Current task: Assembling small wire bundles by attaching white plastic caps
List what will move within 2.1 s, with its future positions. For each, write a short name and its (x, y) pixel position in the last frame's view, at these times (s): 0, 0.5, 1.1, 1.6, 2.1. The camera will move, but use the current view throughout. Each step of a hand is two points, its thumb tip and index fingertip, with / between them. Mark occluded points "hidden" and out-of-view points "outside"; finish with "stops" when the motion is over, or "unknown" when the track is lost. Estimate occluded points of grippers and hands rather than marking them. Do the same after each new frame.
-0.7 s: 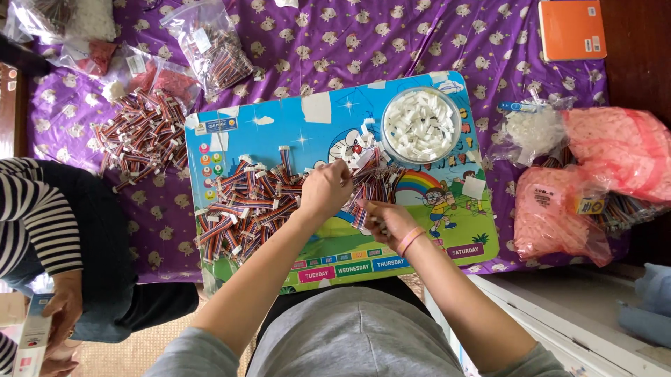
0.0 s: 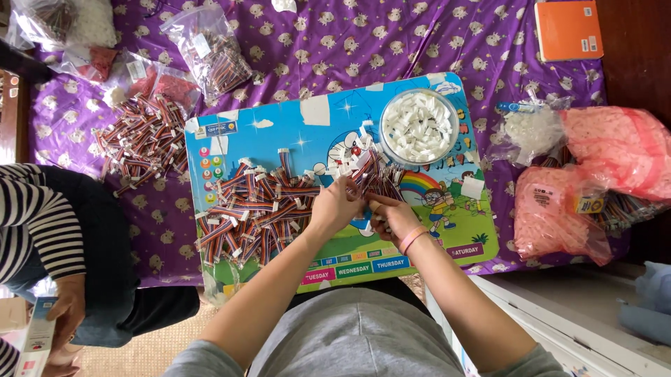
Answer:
multicolored ribbon wire bundle: (364, 205) (370, 202) (367, 195) (348, 214) (346, 247)
left hand: (369, 202)/(356, 194) (371, 195)/(365, 202) (377, 202)/(379, 213) (360, 172)/(372, 179) (373, 220)/(377, 234)
right hand: (372, 204)/(368, 196) (374, 204)/(371, 211) (371, 210)/(365, 216) (382, 212)/(374, 222) (370, 199)/(362, 198)

